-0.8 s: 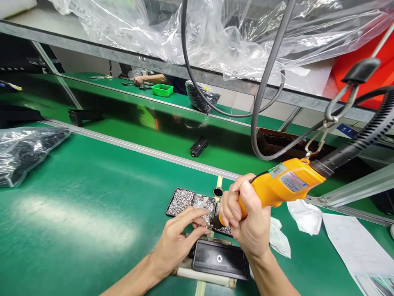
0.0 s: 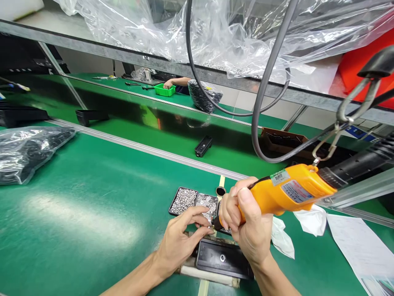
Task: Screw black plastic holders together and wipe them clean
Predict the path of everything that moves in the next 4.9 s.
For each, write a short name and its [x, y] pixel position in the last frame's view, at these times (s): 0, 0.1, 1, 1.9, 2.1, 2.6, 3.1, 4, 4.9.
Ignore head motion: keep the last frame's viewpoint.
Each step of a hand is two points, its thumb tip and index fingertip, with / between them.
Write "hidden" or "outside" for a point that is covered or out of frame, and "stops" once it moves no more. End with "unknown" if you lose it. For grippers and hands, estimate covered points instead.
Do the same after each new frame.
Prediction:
orange electric screwdriver: [277, 194] [277, 194] [259, 170] [247, 171] [248, 170] [246, 169] [290, 172] [317, 235] [257, 185]
left hand: [209, 226]/[209, 210] [208, 225]/[211, 210] [223, 283]/[228, 239] [215, 262]/[230, 237] [212, 260]/[231, 238] [213, 261]/[229, 237] [222, 295]/[226, 238] [222, 293]/[224, 243] [221, 280]/[226, 248]
right hand: [241, 187]/[237, 196] [239, 188]/[235, 197] [236, 160]/[239, 165] [226, 162]/[230, 167] [227, 161]/[230, 166] [225, 161]/[228, 167] [254, 163]/[255, 170] [246, 224]/[238, 228] unknown

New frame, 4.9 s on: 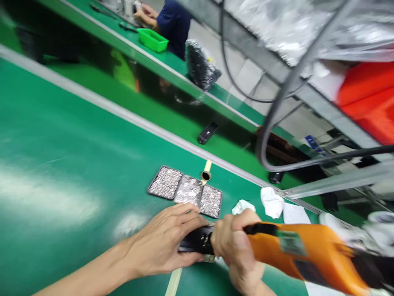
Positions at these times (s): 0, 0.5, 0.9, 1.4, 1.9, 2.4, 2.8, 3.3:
orange electric screwdriver: [241, 175] [226, 160] [210, 124] stops
black plastic holder: [200, 240] [196, 224] [193, 212] [190, 198] [188, 196] [188, 197] [189, 203] [188, 199]
white wiping cloth: [243, 207] [243, 207] [236, 207] [200, 197] [189, 201] [188, 205] [218, 201] [189, 202]

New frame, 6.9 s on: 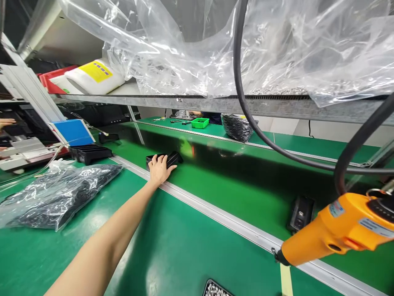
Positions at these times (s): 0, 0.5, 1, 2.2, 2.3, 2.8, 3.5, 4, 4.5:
black plastic holder: [151, 160] [154, 157] [146, 171] outside outside outside outside hidden hidden
left hand: [172, 163]/[166, 156] [156, 158]/[150, 155] [147, 177]/[150, 172] outside outside outside outside unknown

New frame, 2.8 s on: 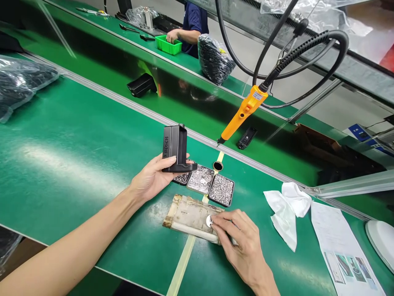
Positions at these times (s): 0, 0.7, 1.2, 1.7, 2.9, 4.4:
black plastic holder: [176, 151] [186, 162] [222, 199] [221, 204] [212, 220] [214, 221]
left hand: [177, 157]/[184, 152] [185, 165]/[194, 158] [198, 179]/[221, 174] [214, 201]/[210, 184] [199, 223]/[210, 198] [209, 186]/[202, 192]
right hand: [219, 227]/[212, 220] [225, 222]/[219, 216] [237, 218]/[235, 197] [244, 215]/[239, 191] [232, 238]/[231, 209] [244, 212]/[234, 204]

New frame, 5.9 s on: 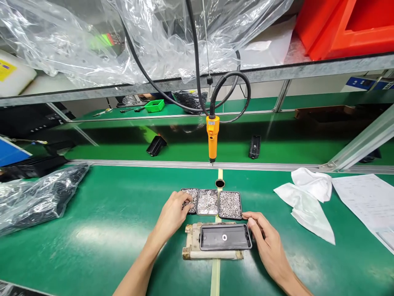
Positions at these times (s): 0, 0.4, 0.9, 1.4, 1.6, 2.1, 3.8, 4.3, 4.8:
orange electric screwdriver: [212, 137] [212, 137] [211, 136] [231, 149] [228, 157] [218, 161] [219, 154] stops
left hand: [190, 201]/[192, 201] [188, 199]/[191, 205] [188, 194]/[190, 201] [195, 200]/[195, 202] [202, 206]/[199, 208] [204, 209]/[202, 212] unknown
right hand: [250, 219]/[243, 213] [254, 205]/[250, 201] [206, 144]/[214, 134] [215, 155]/[218, 143] [210, 159]/[209, 159] [197, 167]/[200, 173] [208, 154]/[213, 157] stops

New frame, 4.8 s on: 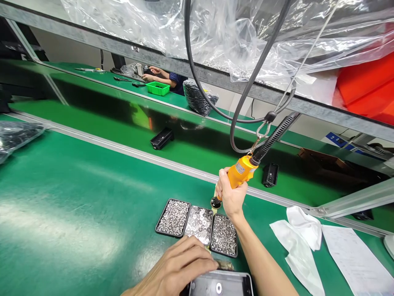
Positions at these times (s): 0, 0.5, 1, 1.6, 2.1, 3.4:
orange electric screwdriver: [238, 174] [240, 173] [318, 213] [301, 277] outside [235, 146]
black plastic holder: [220, 286] [220, 286] [218, 291] [217, 292] [212, 291] [226, 257]
white wiping cloth: [298, 255] [298, 255] [298, 255] [298, 255] [298, 255] [310, 264]
left hand: outside/[222, 268] outside/[222, 268] outside/[221, 272] outside/[220, 276] outside/[218, 275] [238, 262]/[227, 244]
right hand: [221, 170]/[224, 175] [223, 169]/[226, 174] [278, 198]/[277, 204] [248, 247]/[247, 254] [241, 277]/outside [317, 263]/[308, 264]

